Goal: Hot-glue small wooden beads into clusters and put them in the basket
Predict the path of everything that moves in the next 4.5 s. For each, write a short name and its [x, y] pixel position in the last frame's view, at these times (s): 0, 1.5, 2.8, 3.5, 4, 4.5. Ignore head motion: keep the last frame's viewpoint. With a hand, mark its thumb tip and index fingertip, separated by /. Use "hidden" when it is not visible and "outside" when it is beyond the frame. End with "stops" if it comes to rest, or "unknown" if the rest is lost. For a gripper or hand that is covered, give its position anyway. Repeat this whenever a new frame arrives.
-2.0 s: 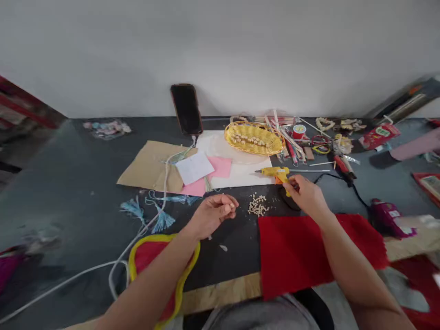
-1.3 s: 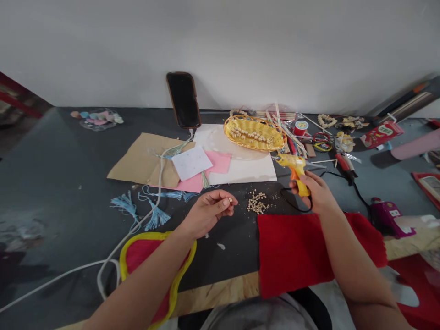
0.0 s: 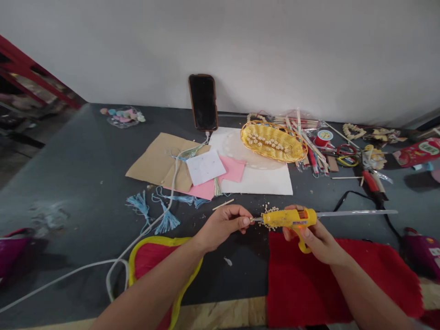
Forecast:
yellow hot glue gun: [292, 220] [292, 221] [292, 220] [307, 189] [291, 182] [293, 183]
right hand: [303, 228]/[286, 212] [300, 229]/[284, 213] [300, 229]/[288, 209] [311, 191]/[307, 197] [303, 185]/[302, 181] [282, 214]/[277, 215]

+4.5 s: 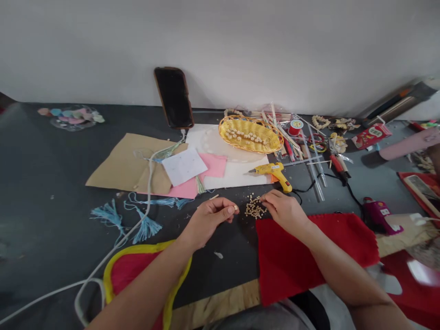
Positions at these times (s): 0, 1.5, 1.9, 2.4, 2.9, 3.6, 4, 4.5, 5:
small wooden bead: hidden [238, 194] [245, 210] [239, 214] [241, 214] hidden hidden hidden hidden
left hand: [237, 208]/[236, 212] [237, 210]/[238, 215] [239, 212]/[239, 216] [240, 214]/[238, 218] [241, 215]/[239, 219] [239, 213]/[237, 216] [230, 213]/[230, 216] [229, 214]/[229, 218] [233, 219]/[233, 219]
right hand: [265, 202]/[262, 204] [239, 194]/[241, 196] [249, 210]/[247, 212] [243, 214]/[241, 214] [246, 214]/[244, 215] [261, 207]/[257, 202] [261, 207]/[256, 204] [260, 213]/[252, 213] [296, 176]/[292, 170]

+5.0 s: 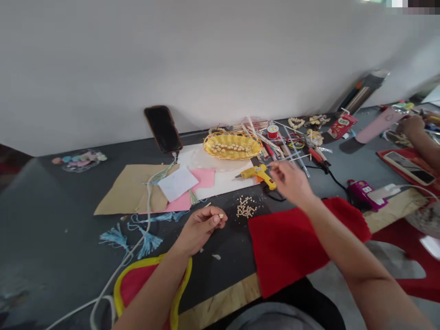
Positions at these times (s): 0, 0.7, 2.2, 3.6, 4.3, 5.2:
small wooden bead cluster: [221, 216] [222, 215] [240, 220] [239, 224] [239, 223] [246, 218]
bunch of clear glue sticks: [296, 152] [302, 138] [280, 133] stops
left hand: [220, 218]/[221, 219] [222, 217]/[224, 218] [240, 220]/[239, 226] [240, 222]/[240, 228] [240, 223]/[239, 228] [233, 216]/[233, 233]
right hand: [272, 173]/[268, 168] [313, 151]/[312, 151] [242, 227]/[236, 217] [241, 224]/[237, 223] [241, 227]/[236, 221] [248, 221]/[244, 217]

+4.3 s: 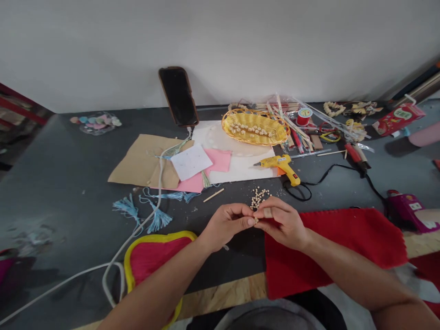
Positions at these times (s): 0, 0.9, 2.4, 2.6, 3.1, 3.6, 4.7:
small wooden bead cluster: [256, 220] [266, 217] [255, 221] [254, 221] [255, 220] [255, 222] [246, 210]
left hand: [257, 221]/[254, 224] [250, 211]/[246, 229] [257, 223]/[253, 225] [257, 223]/[252, 226] [257, 221]/[258, 224] [260, 225]/[254, 228] [248, 211]/[250, 210]
right hand: [257, 224]/[254, 218] [267, 219]/[264, 215] [258, 225]/[253, 218] [256, 224]/[253, 221] [260, 224]/[253, 216] [259, 221]/[257, 223] [275, 204]/[275, 211]

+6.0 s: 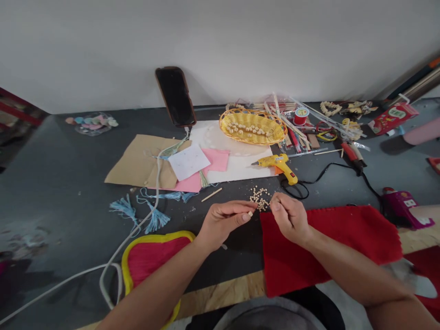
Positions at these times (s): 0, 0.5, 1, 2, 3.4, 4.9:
yellow hot glue gun: [278, 163] [278, 163] [278, 163] [278, 163] [278, 163] [275, 196]
small wooden bead cluster: [250, 214] [250, 214] [241, 205] [253, 219] [235, 197] [231, 193]
left hand: [252, 216]/[253, 211] [251, 218]/[253, 214] [244, 206]/[244, 206] [253, 221]/[252, 222] [233, 200]/[233, 202] [231, 194]/[231, 199]
right hand: [273, 203]/[277, 218] [260, 217]/[256, 211] [271, 202]/[267, 204] [255, 222]/[250, 216] [282, 169]/[286, 173] [280, 210]/[268, 214]

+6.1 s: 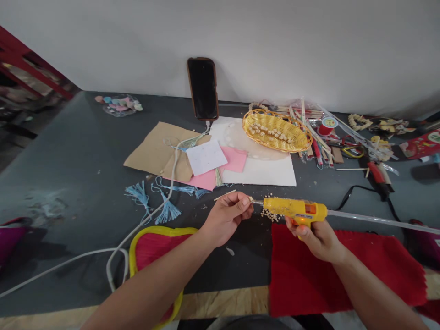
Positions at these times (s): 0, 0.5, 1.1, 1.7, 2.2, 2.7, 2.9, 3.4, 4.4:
yellow hot glue gun: [298, 211] [298, 211] [305, 197] [296, 171] [300, 173] stops
small wooden bead cluster: [250, 199] [250, 198] [247, 194] [251, 199] [253, 201] [253, 200] [254, 202] [262, 211] [263, 215]
small wooden bead: hidden hidden hidden hidden hidden hidden [270, 202] [265, 217] [265, 217]
left hand: [251, 200]/[248, 206] [249, 200]/[247, 206] [247, 196]/[242, 202] [252, 202]/[245, 207] [253, 203]/[247, 209] [254, 203]/[248, 209] [255, 204]/[249, 209] [263, 212]/[259, 218] [265, 215]/[260, 221]
right hand: [298, 227]/[289, 230] [297, 228]/[288, 229] [313, 202]/[297, 208] [308, 174]/[309, 178] [278, 203]/[274, 205] [275, 204]/[272, 207] [275, 203]/[273, 206] [270, 218]/[267, 220] [269, 219]/[269, 222]

